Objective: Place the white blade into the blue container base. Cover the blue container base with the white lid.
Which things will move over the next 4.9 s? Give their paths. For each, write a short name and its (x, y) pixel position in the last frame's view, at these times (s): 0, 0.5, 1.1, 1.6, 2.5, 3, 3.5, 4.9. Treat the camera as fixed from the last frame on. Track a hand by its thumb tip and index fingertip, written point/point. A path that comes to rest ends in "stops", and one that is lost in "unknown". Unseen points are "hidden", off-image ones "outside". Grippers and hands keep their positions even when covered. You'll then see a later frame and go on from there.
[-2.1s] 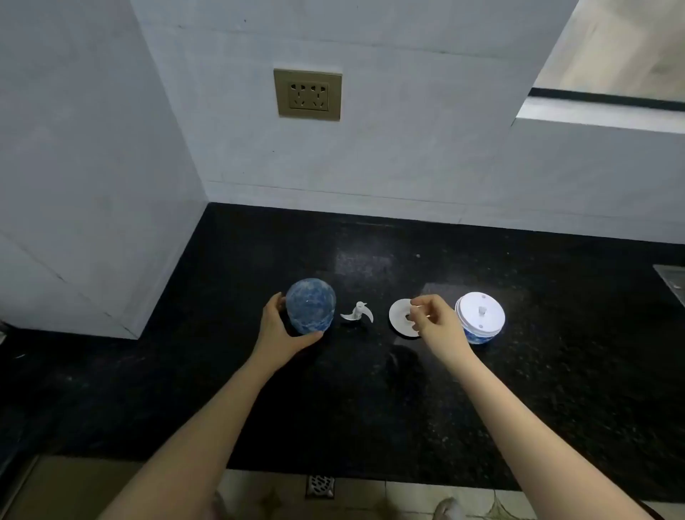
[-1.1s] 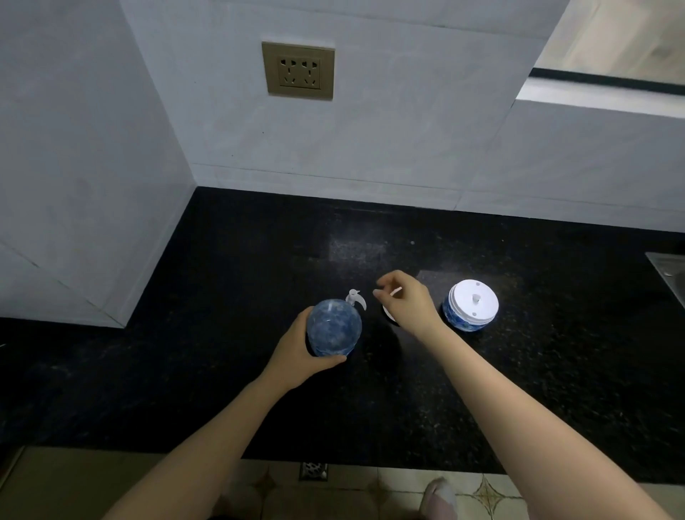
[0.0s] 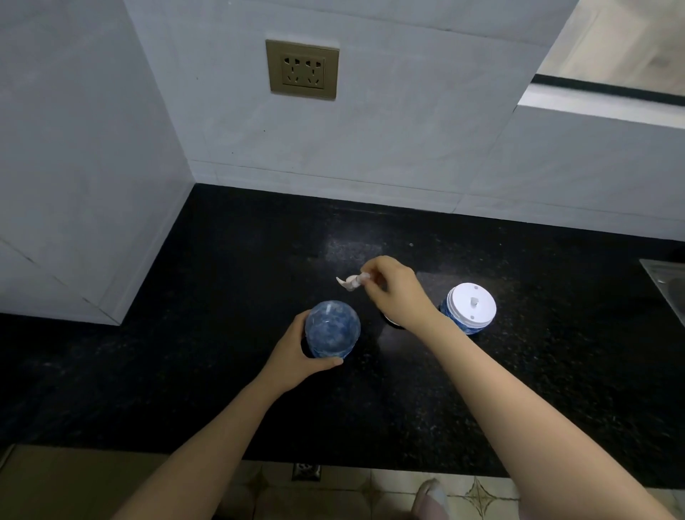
white chopper blade: (352, 282) (329, 328) (327, 337) (332, 337) (332, 337) hidden hidden hidden
white disc lid: (396, 316) (396, 316) (396, 316) (396, 316) (377, 303) (330, 325) stops
right hand: (367, 277)/(364, 276) (340, 319)/(337, 316) (335, 323)/(335, 328) (354, 307)/(356, 306) (385, 308)/(379, 302) (338, 327)/(331, 318) (337, 332)/(329, 314) (438, 314)/(478, 301)

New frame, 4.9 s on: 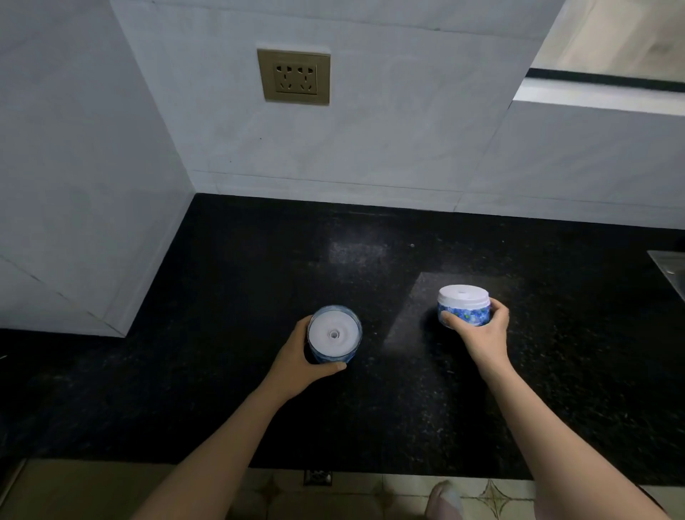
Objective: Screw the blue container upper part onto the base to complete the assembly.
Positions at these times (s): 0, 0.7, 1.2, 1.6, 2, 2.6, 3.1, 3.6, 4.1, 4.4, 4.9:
translucent blue container base: (334, 339) (334, 340) (331, 346) (329, 350) (327, 352) stops
blue floral container upper part: (464, 307) (407, 298) (342, 309) (334, 322) stops
right hand: (441, 315)/(481, 300) (403, 292)/(415, 283) (332, 318)/(341, 272) (323, 344)/(321, 287) (332, 357)/(316, 290) (340, 351)/(310, 292) (336, 351)/(313, 292) (347, 354)/(312, 294) (343, 355)/(325, 286) (332, 359)/(335, 291) (324, 351)/(328, 287)

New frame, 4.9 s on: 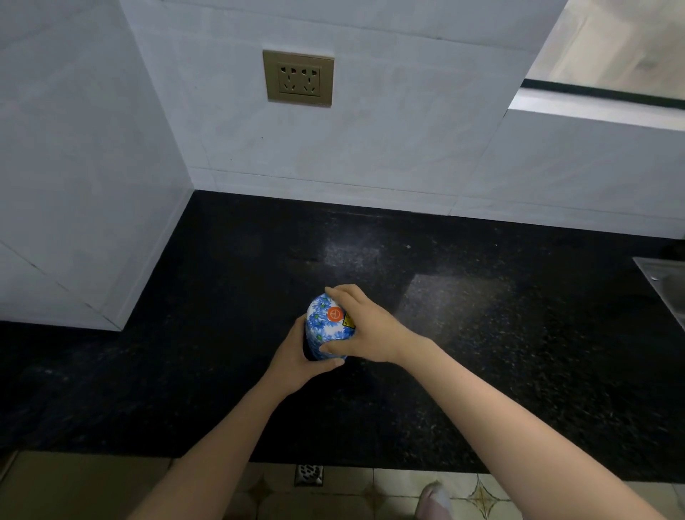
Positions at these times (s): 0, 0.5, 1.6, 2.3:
translucent blue container base: (321, 351) (320, 350) (339, 296) (336, 294)
blue floral container upper part: (330, 321) (331, 320) (354, 270) (346, 269)
left hand: (342, 361)/(320, 313) (342, 362)/(321, 315) (359, 316)/(340, 282) (353, 309)/(330, 275)
right hand: (323, 346)/(327, 284) (318, 355)/(343, 284) (342, 297)/(366, 248) (336, 298)/(363, 244)

